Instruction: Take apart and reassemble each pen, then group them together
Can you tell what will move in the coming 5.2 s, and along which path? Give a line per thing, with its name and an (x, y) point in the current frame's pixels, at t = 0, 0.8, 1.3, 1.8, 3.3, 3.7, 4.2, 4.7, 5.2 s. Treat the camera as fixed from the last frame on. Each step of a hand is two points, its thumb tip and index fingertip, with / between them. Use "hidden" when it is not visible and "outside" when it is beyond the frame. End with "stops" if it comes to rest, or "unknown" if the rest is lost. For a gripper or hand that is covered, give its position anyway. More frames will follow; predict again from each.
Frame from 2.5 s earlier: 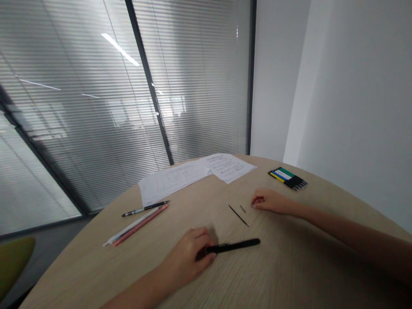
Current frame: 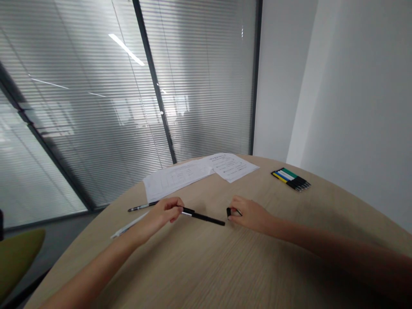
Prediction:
black click pen barrel: (201, 216) (198, 215) (203, 215) (209, 212) (216, 221) (221, 226) (228, 231) (228, 240) (199, 204)
small white pen plunger: hidden (224, 222) (235, 223) (240, 217) (247, 221) (250, 226) hidden hidden hidden
left hand: (183, 210)/(178, 217) (187, 208)/(178, 217) (188, 206)/(180, 220) (194, 207)/(189, 229) (200, 213)/(193, 236) (205, 218)/(198, 241) (214, 245)/(206, 246) (216, 249)/(218, 246) (199, 219)/(203, 216)
right hand: (232, 218)/(230, 216) (241, 220)/(233, 212) (239, 223)/(239, 224) (247, 219)/(245, 222) (256, 223)/(254, 227) (253, 227)/(250, 230) (260, 220)/(254, 223) (257, 230)/(252, 233) (252, 228)/(242, 224)

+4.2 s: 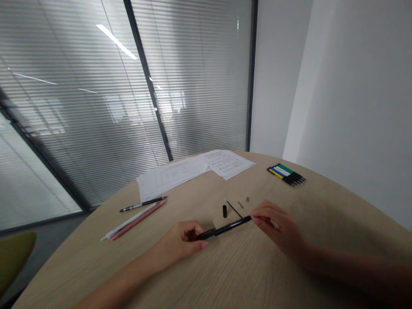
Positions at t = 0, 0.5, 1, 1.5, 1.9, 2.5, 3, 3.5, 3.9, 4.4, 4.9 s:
black click pen barrel: (223, 230) (223, 239) (193, 203) (210, 220) (212, 225) (217, 228) (222, 242) (204, 217) (195, 211) (192, 209) (191, 208)
short black pen end section: (225, 211) (225, 211) (225, 211) (225, 211) (244, 217) (246, 219) (247, 235) (224, 213) (214, 210) (210, 208) (209, 205)
left hand: (209, 245)/(201, 246) (210, 249)/(212, 245) (193, 219)/(197, 215) (198, 228)/(200, 225) (201, 233)/(202, 230) (203, 235)/(204, 233) (210, 246)/(213, 242) (193, 221)/(195, 220) (183, 213)/(186, 211) (182, 211)/(184, 209) (182, 211)/(182, 209)
right hand: (255, 218)/(249, 221) (252, 228)/(246, 231) (247, 226)/(237, 222) (230, 214)/(224, 215) (251, 218)/(248, 215) (248, 221)/(245, 218) (245, 237)/(240, 235) (249, 223)/(245, 223) (252, 216)/(252, 221) (251, 216)/(250, 221) (252, 213)/(252, 217)

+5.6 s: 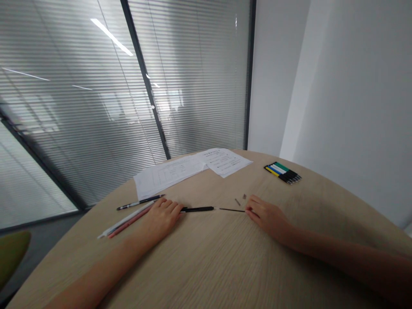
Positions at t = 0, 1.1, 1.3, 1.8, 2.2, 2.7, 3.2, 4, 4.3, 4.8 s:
black click pen barrel: (192, 209) (196, 203) (201, 209) (202, 219) (203, 220) (203, 217) (205, 219) (212, 224) (212, 221) (208, 219)
short black pen end section: (210, 209) (211, 188) (219, 197) (223, 216) (224, 220) (222, 215) (225, 216) (233, 220) (232, 216) (228, 213)
thin black ink refill: (232, 210) (215, 185) (224, 194) (230, 216) (231, 219) (228, 214) (231, 215) (239, 219) (239, 215) (235, 210)
small metal spring: (238, 202) (237, 201) (235, 204) (239, 211) (238, 211) (235, 214) (236, 215) (240, 218) (239, 215) (235, 210)
left hand: (181, 211)/(182, 209) (189, 215)/(194, 216) (192, 218)/(195, 214) (193, 223)/(195, 220) (194, 223)/(195, 221) (192, 222)/(195, 218) (193, 223)/(197, 218) (200, 229)/(204, 225) (199, 228)/(202, 223) (197, 225)/(199, 221)
right hand: (248, 210)/(248, 214) (245, 216)/(235, 208) (244, 216)/(235, 211) (245, 215)/(243, 219) (244, 214)/(242, 215) (246, 213)/(244, 215) (245, 214)/(244, 217) (244, 219)/(242, 221) (247, 207)/(241, 205) (251, 203)/(242, 204)

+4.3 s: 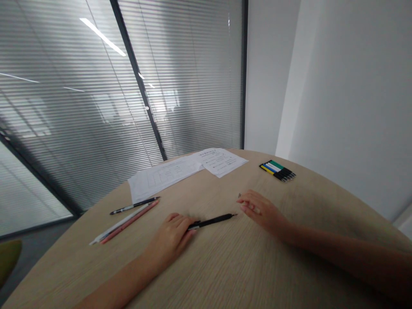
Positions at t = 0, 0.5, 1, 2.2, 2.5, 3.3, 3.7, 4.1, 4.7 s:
black click pen barrel: (207, 222) (204, 220) (206, 221) (209, 227) (209, 225) (208, 226) (210, 228) (210, 229) (216, 235)
short black pen end section: (228, 216) (224, 213) (226, 214) (229, 220) (229, 217) (229, 219) (231, 221) (232, 221) (238, 226)
silver pen tip cone: (239, 195) (239, 201) (238, 209) (236, 218) (236, 214) (237, 217) (237, 219) (237, 220) (243, 225)
left hand: (194, 229)/(198, 224) (192, 226)/(195, 222) (195, 227)/(197, 224) (197, 235)/(201, 228) (197, 233)/(199, 227) (196, 233)/(200, 227) (197, 236)/(201, 231) (198, 238)/(202, 231) (202, 241)/(207, 238)
right hand: (242, 206)/(237, 205) (246, 202)/(238, 203) (239, 211)/(237, 210) (236, 222)/(235, 220) (237, 217)/(236, 217) (237, 220)/(235, 217) (237, 222)/(234, 220) (237, 219)/(239, 226) (235, 217)/(246, 236)

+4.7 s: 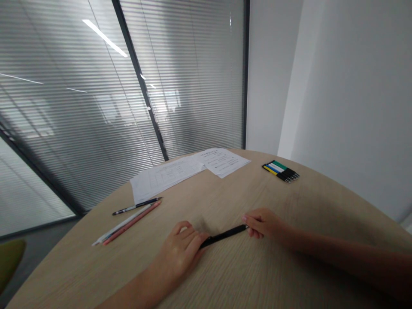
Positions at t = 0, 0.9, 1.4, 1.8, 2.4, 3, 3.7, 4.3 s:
black click pen barrel: (220, 237) (212, 229) (213, 230) (213, 229) (212, 232) (215, 220) (212, 222) (214, 225)
short black pen end section: (242, 228) (234, 220) (236, 224) (235, 221) (236, 221) (237, 215) (236, 215) (239, 218)
silver pen tip cone: (247, 227) (240, 218) (242, 222) (242, 219) (242, 219) (243, 213) (242, 214) (244, 216)
left hand: (205, 243)/(210, 240) (200, 236)/(203, 232) (199, 238)/(204, 233) (199, 236)/(203, 232) (202, 242)/(206, 235) (199, 225)/(199, 223) (198, 230)/(201, 229) (200, 233)/(203, 232)
right hand: (238, 219)/(250, 238) (239, 222)/(239, 221) (240, 215)/(240, 222) (240, 226)/(240, 223) (241, 219)/(245, 225) (241, 217)/(241, 215) (240, 214)/(240, 217) (242, 215)/(248, 227)

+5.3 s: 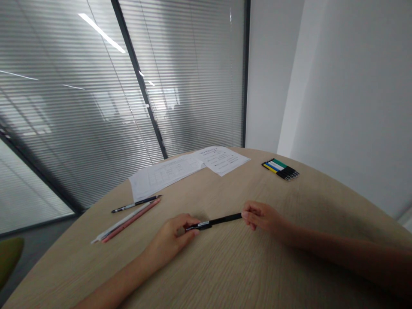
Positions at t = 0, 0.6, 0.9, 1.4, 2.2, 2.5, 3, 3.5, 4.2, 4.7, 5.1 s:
black click pen barrel: (213, 222) (216, 220) (225, 232) (242, 233) (279, 187) (282, 193) (282, 193) (285, 185) (285, 184) (288, 172) (286, 180)
short black pen end section: (238, 215) (238, 206) (245, 207) (257, 208) (282, 213) (283, 218) (283, 217) (284, 207) (285, 205) (298, 185) (295, 192)
silver pen tip cone: (243, 215) (244, 203) (250, 203) (260, 204) (283, 221) (283, 226) (284, 224) (284, 214) (286, 212) (303, 189) (300, 196)
left hand: (198, 230)/(201, 229) (203, 231)/(202, 235) (215, 244)/(214, 248) (215, 250)/(219, 232) (201, 246)/(207, 217) (201, 245)/(207, 217) (201, 245)/(208, 217) (200, 245)/(207, 217) (200, 246)/(207, 217) (203, 247)/(206, 218) (203, 247)/(208, 218)
right hand: (241, 215)/(247, 222) (245, 207)/(237, 200) (238, 231)/(224, 225) (244, 230)/(239, 236) (273, 162)/(276, 181) (275, 163)/(286, 182) (274, 162)/(285, 180) (280, 157)/(288, 172) (280, 155)/(287, 170) (282, 173)/(276, 164) (276, 175)/(269, 163)

